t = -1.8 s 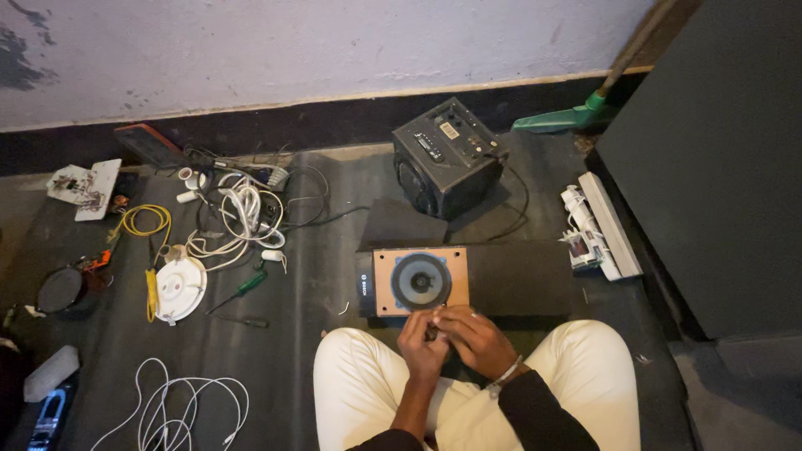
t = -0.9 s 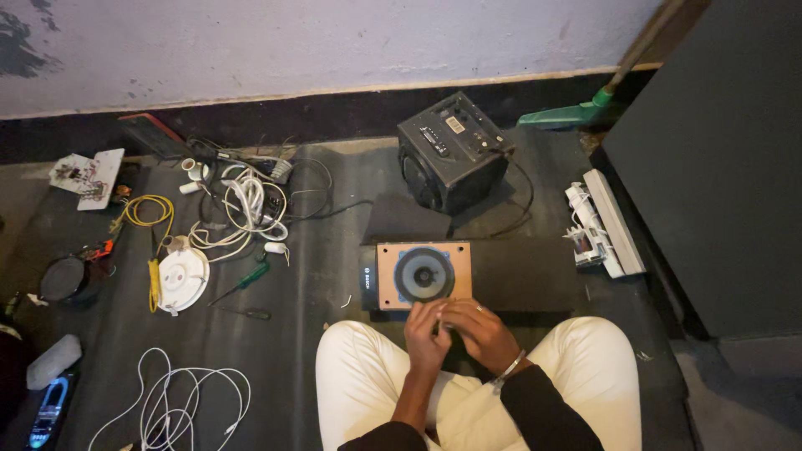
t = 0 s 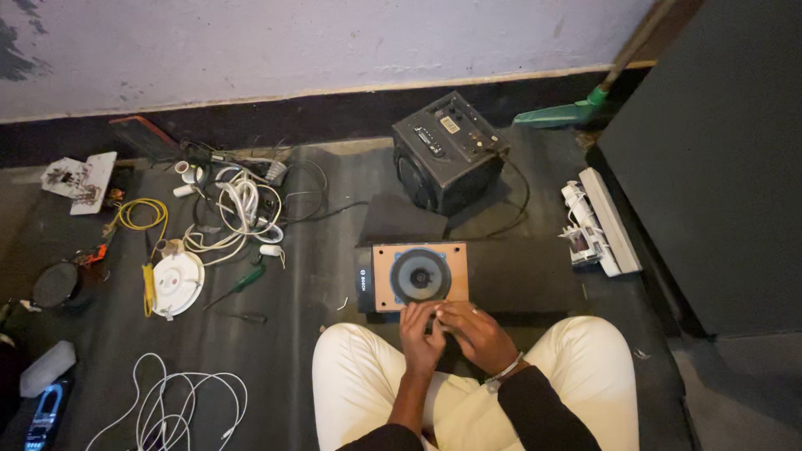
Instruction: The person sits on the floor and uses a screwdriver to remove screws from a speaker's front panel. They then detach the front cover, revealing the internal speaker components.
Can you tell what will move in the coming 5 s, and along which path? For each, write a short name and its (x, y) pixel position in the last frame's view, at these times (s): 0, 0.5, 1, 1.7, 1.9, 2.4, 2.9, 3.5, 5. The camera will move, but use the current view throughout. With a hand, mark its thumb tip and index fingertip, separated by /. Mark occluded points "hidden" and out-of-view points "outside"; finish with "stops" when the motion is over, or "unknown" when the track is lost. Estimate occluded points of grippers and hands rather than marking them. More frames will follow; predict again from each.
green-handled screwdriver: (434, 318) (435, 319) (438, 321) (448, 309) (444, 315) (434, 327) (439, 326) (435, 321) (443, 319)

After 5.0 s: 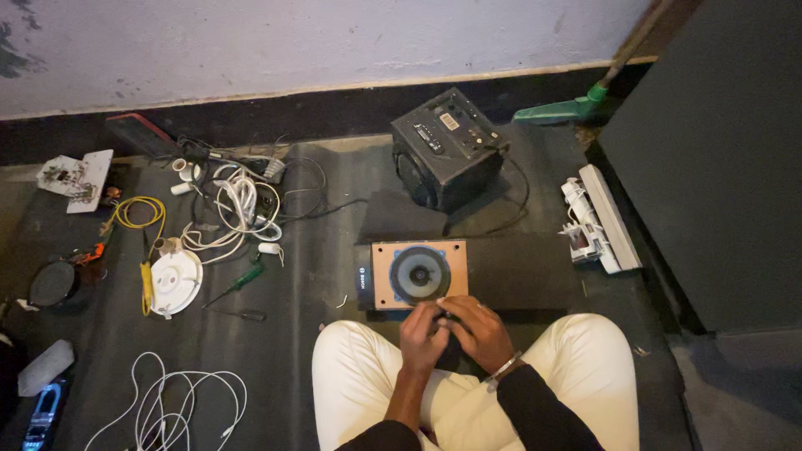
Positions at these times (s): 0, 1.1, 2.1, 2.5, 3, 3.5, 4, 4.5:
long black speaker with wooden front panel: (461, 274) (462, 276) (411, 263) stops
green-handled screwdriver: (445, 316) (523, 267) (484, 272) (500, 267) (485, 271) (434, 288) (417, 292) (424, 300)
left hand: (443, 318)/(442, 305) (485, 328)/(459, 284) (447, 295)/(409, 267) (447, 302)/(409, 271) (438, 294)/(413, 268) (432, 290)/(447, 288) (413, 293)/(428, 295) (415, 292)/(428, 289)
right hand: (449, 321)/(444, 301) (535, 275)/(539, 267) (495, 277)/(494, 268) (507, 276)/(506, 267) (498, 276)/(498, 268) (446, 310)/(438, 307) (431, 317)/(429, 317) (431, 316)/(430, 307)

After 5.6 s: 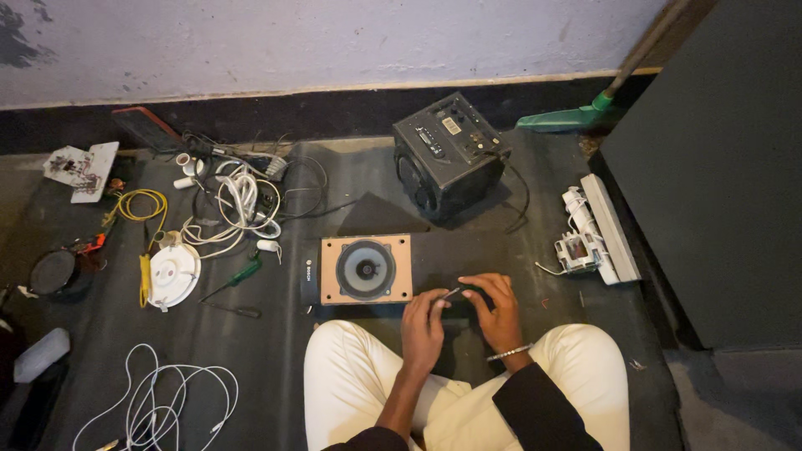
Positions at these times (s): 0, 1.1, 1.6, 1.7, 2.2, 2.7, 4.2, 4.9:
green-handled screwdriver: (455, 292) (438, 298) (435, 301) (438, 303) (436, 304) (438, 307) (516, 282) (505, 286)
left hand: (439, 300)/(444, 292) (433, 300)/(407, 282) (419, 296)/(418, 292) (419, 297)/(418, 294) (423, 298)/(420, 296) (431, 303)/(431, 302) (427, 311)/(413, 291) (418, 303)/(406, 281)
right hand: (466, 291)/(464, 280) (459, 304)/(456, 292) (451, 313)/(452, 298) (451, 315)/(451, 301) (452, 316)/(455, 307) (450, 315)/(453, 307) (493, 298)/(510, 301) (487, 299)/(506, 273)

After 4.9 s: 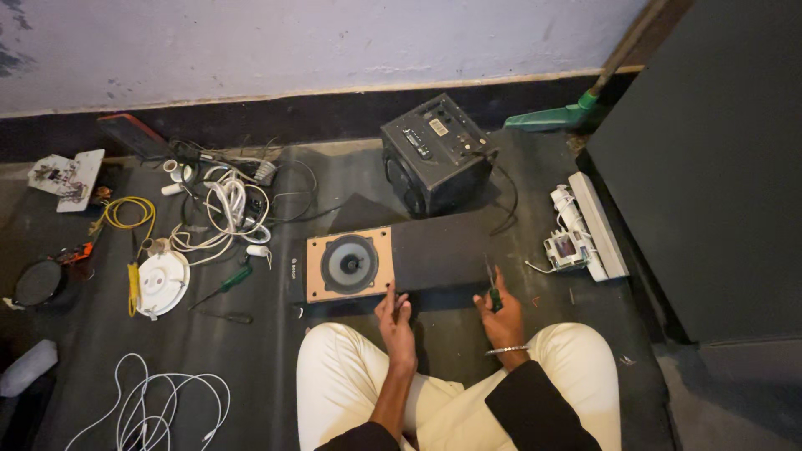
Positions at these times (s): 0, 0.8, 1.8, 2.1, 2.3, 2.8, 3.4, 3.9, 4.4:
long black speaker with wooden front panel: (388, 259) (393, 265) (391, 262) (381, 254) (377, 251) (375, 251) (362, 244) (354, 244) (353, 242)
green-handled screwdriver: (493, 286) (494, 280) (492, 283) (474, 287) (470, 287) (487, 283) (458, 302) (468, 293) (459, 296)
left hand: (406, 305)/(394, 283) (414, 304)/(395, 286) (422, 309)/(398, 280) (406, 300)/(379, 272) (405, 296)/(373, 267) (415, 299)/(374, 270) (423, 300)/(368, 268) (433, 317)/(392, 275) (427, 312)/(395, 275)
right hand: (475, 299)/(494, 273) (489, 291)/(498, 269) (484, 297)/(498, 262) (468, 299)/(483, 266) (462, 299)/(478, 265) (475, 290)/(479, 273) (449, 315)/(448, 301) (455, 297)/(459, 297) (463, 303)/(458, 290)

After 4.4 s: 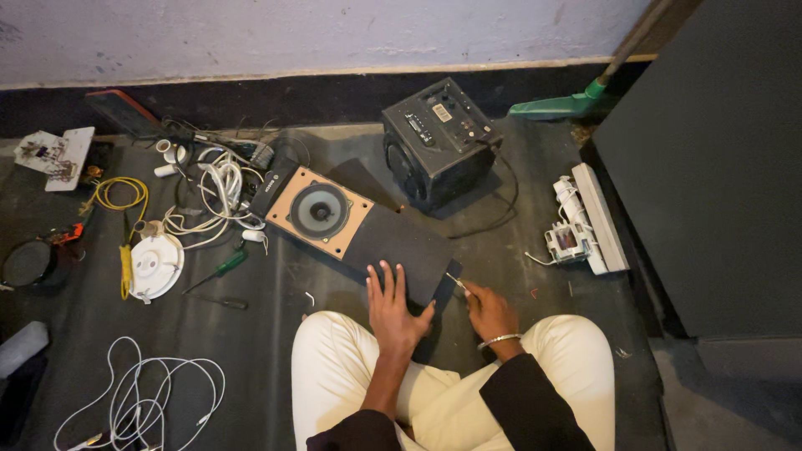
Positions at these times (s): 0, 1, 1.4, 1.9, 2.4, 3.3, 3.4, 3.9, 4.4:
long black speaker with wooden front panel: (357, 231) (359, 229) (361, 230) (361, 229) (359, 232) (355, 233) (354, 233) (352, 246) (382, 256)
green-handled screwdriver: (464, 287) (465, 288) (464, 283) (466, 282) (465, 277) (465, 283) (468, 282) (467, 285) (503, 276)
left hand: (431, 303)/(399, 265) (442, 297)/(410, 221) (441, 297)/(414, 223) (441, 297)/(415, 225) (409, 234)/(366, 215) (398, 237)/(361, 219) (397, 238)/(358, 220) (378, 245)/(351, 233) (391, 271)/(387, 280)
right hand: (467, 294)/(462, 281) (463, 290)/(459, 273) (458, 281)/(452, 277) (460, 280)/(452, 271) (468, 283)/(462, 272) (460, 286)/(460, 277) (461, 285)/(468, 274) (460, 271)/(460, 275) (483, 271)/(493, 255)

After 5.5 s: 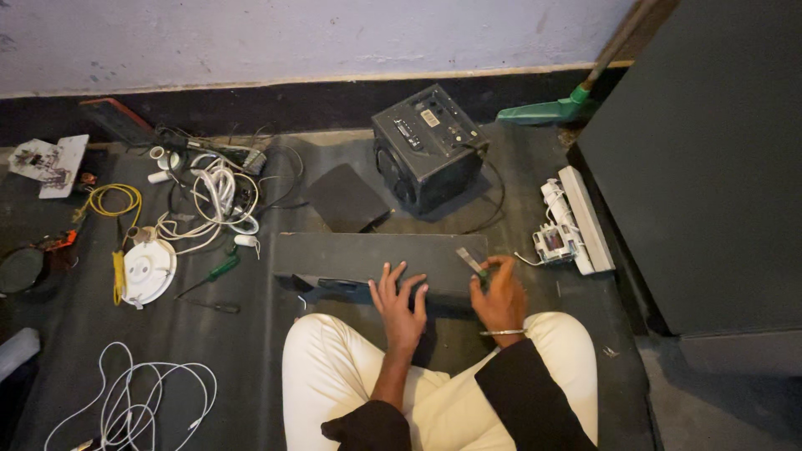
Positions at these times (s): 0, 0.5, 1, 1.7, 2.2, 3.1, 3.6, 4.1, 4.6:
green-handled screwdriver: (475, 266) (472, 269) (468, 276) (458, 289) (452, 305) (460, 273) (454, 259) (460, 293) (433, 317)
left hand: (424, 288)/(421, 279) (426, 299)/(412, 260) (425, 304)/(415, 249) (429, 289)/(421, 249) (424, 269)/(421, 254) (416, 256)/(412, 243) (416, 253)/(414, 248) stops
right hand: (475, 279)/(492, 261) (467, 277)/(484, 255) (459, 277)/(467, 266) (447, 286)/(463, 283) (441, 297)/(458, 294) (445, 273)/(451, 274) (448, 250)/(451, 243) (445, 287)/(450, 283) (432, 316)/(428, 304)

